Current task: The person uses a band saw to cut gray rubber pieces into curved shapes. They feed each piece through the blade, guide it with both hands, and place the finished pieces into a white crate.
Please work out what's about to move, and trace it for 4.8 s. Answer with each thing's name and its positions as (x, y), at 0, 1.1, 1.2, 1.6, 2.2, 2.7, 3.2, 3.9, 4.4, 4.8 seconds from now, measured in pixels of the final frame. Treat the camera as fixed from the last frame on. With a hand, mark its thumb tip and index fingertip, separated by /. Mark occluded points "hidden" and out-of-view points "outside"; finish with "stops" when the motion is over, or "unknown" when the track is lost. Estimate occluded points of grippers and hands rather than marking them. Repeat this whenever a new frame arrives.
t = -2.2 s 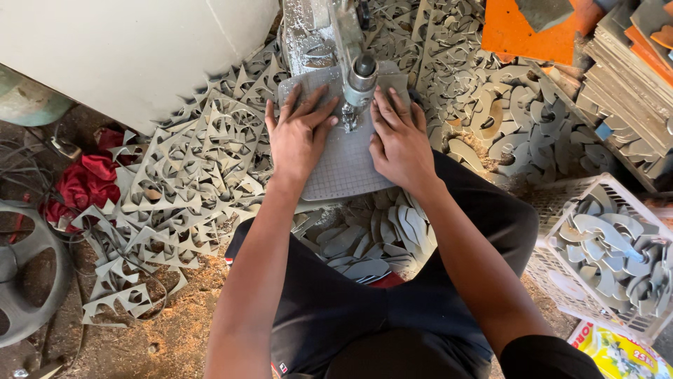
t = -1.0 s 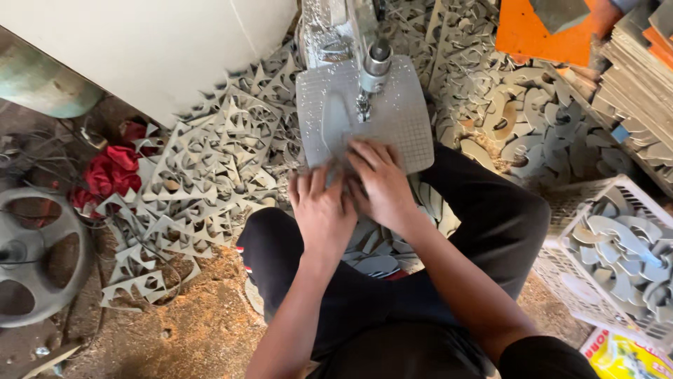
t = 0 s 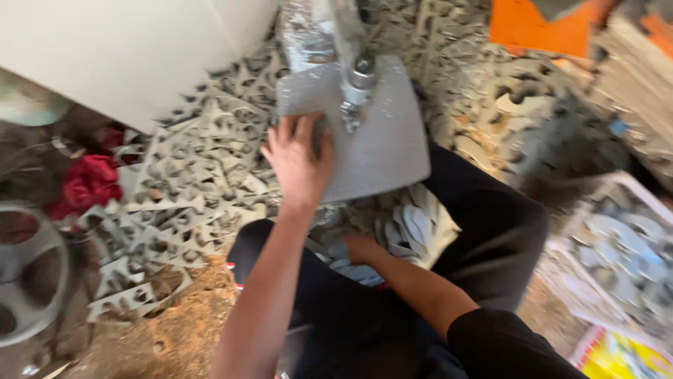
curved gray rubber piece: hidden (379, 177) (374, 171) (382, 168) (368, 165) (358, 157) (363, 158) (360, 149) (360, 145) (360, 143)
left hand: (325, 133)/(319, 115) (315, 133)/(318, 122) (313, 136)/(319, 125) (333, 140)/(328, 136) (320, 133)/(322, 137) (323, 147)/(326, 143) (349, 177)/(335, 147) (354, 172)/(332, 145) (353, 165)/(333, 139) (353, 163)/(334, 137)
right hand: (344, 255)/(339, 240) (408, 178)/(405, 168) (398, 169)/(396, 158) (401, 177)/(398, 149) (337, 199)/(337, 183) (367, 171)/(382, 143) (382, 168)/(399, 130) (384, 160)/(387, 141) (383, 153)/(385, 135) (383, 152)/(385, 132)

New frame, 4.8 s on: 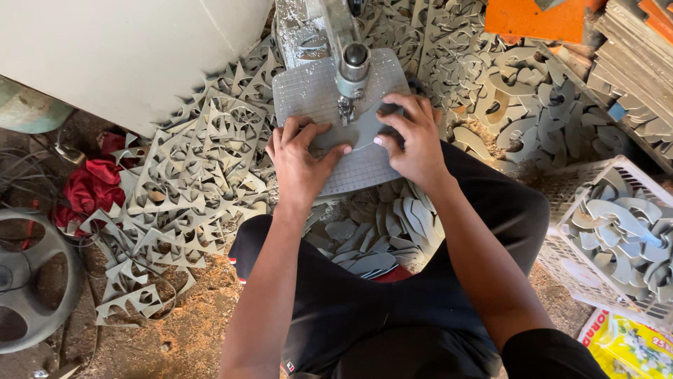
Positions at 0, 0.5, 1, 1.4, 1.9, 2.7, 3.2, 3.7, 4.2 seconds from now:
left hand: (349, 153)/(328, 128) (347, 151)/(328, 127) (344, 148)/(329, 120) (339, 145)/(326, 113) (332, 138)/(328, 102) (346, 138)/(319, 92) (339, 140)/(325, 87) (338, 135)/(328, 82) (344, 142)/(329, 78)
right hand: (378, 141)/(380, 122) (377, 138)/(379, 120) (376, 137)/(381, 119) (372, 139)/(381, 121) (365, 142)/(378, 129) (378, 151)/(382, 122) (366, 153)/(382, 129) (360, 155)/(380, 133) (355, 153)/(379, 133)

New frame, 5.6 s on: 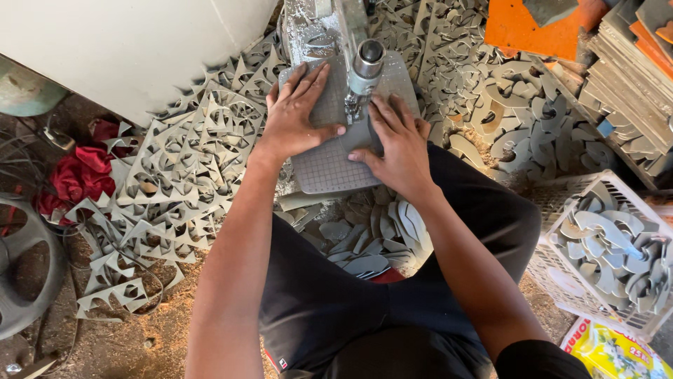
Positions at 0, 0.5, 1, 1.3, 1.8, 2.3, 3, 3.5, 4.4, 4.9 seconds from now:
curved gray rubber piece: (353, 127) (352, 127) (351, 128) (351, 127) (350, 125) (348, 121) (348, 108) (348, 112) (343, 108) (343, 100)
left hand: (343, 138)/(325, 66) (341, 133)/(326, 66) (339, 127)/(326, 66) (340, 124)/(328, 65) (340, 118)/(329, 63) (340, 109)/(327, 57) (341, 107)/(333, 77) (346, 133)/(337, 104) (343, 126)/(333, 98) (342, 121)/(343, 99)
right hand: (351, 159)/(373, 107) (345, 153)/(374, 107) (338, 151)/(375, 108) (339, 148)/(375, 107) (335, 146)/(377, 108) (332, 139)/(377, 103) (329, 131)/(383, 95) (363, 147)/(377, 105) (366, 140)/(374, 105) (366, 137)/(374, 103)

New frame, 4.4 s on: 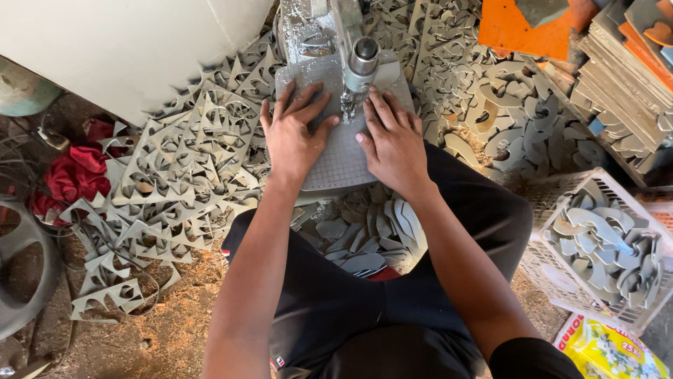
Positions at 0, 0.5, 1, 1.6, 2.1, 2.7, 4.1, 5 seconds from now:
curved gray rubber piece: (338, 105) (337, 98) (330, 77) (321, 71) (314, 159) hidden hidden hidden
left hand: (338, 123)/(328, 95) (336, 118)/(337, 97) (323, 93)/(318, 76) (317, 98)/(311, 86) (332, 185)/(328, 189) (316, 114)/(313, 106) (313, 110)/(307, 102) (315, 110)/(308, 101)
right hand: (361, 137)/(368, 102) (361, 134)/(368, 101) (364, 123)/(367, 94) (394, 142)/(398, 114) (349, 205)/(338, 179) (424, 196)/(421, 179) (329, 229)/(335, 199) (337, 208)/(338, 204)

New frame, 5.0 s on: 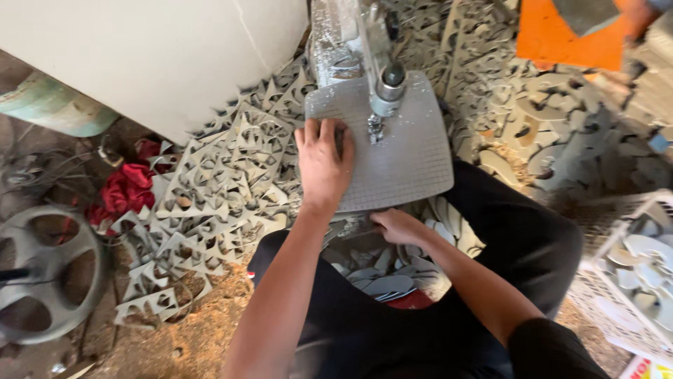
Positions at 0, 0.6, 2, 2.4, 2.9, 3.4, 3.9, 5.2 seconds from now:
curved gray rubber piece: (363, 224) (394, 186) (379, 171) (388, 170) (389, 163) (391, 163) (389, 161) (388, 157)
left hand: (345, 135)/(339, 127) (378, 196)/(358, 167) (352, 191)/(326, 167) (383, 193)/(354, 161) (388, 184)/(365, 156) (389, 182)/(367, 155) (387, 178)/(367, 152) (392, 169)/(361, 140)
right hand: (367, 231)/(367, 227) (424, 179)/(426, 164) (406, 197)/(407, 173) (409, 197)/(411, 165) (413, 186)/(410, 158) (413, 186)/(410, 156) (410, 183)/(411, 154) (404, 177)/(415, 151)

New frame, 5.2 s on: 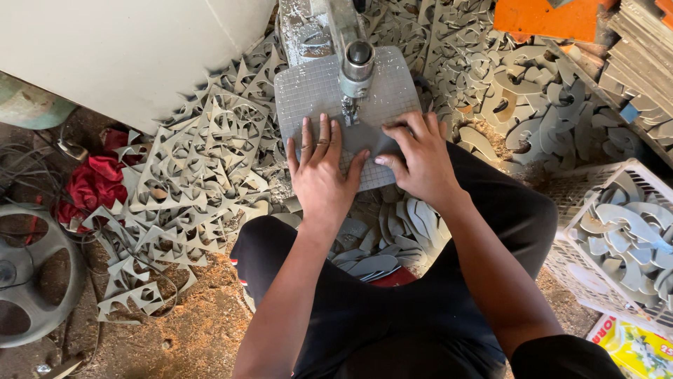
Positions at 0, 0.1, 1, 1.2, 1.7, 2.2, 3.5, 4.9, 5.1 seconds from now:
left hand: (364, 152)/(333, 123) (363, 151)/(332, 122) (355, 145)/(330, 111) (353, 146)/(332, 110) (350, 141)/(331, 104) (349, 136)/(333, 97) (346, 128)/(339, 87) (339, 125)/(343, 97) (338, 123)/(343, 96)
right hand: (378, 159)/(388, 132) (377, 158)/(387, 132) (370, 156)/(384, 131) (367, 158)/(382, 134) (359, 155)/(379, 134) (356, 153)/(377, 131) (348, 145)/(370, 131) (356, 176)/(367, 124) (354, 175)/(369, 123)

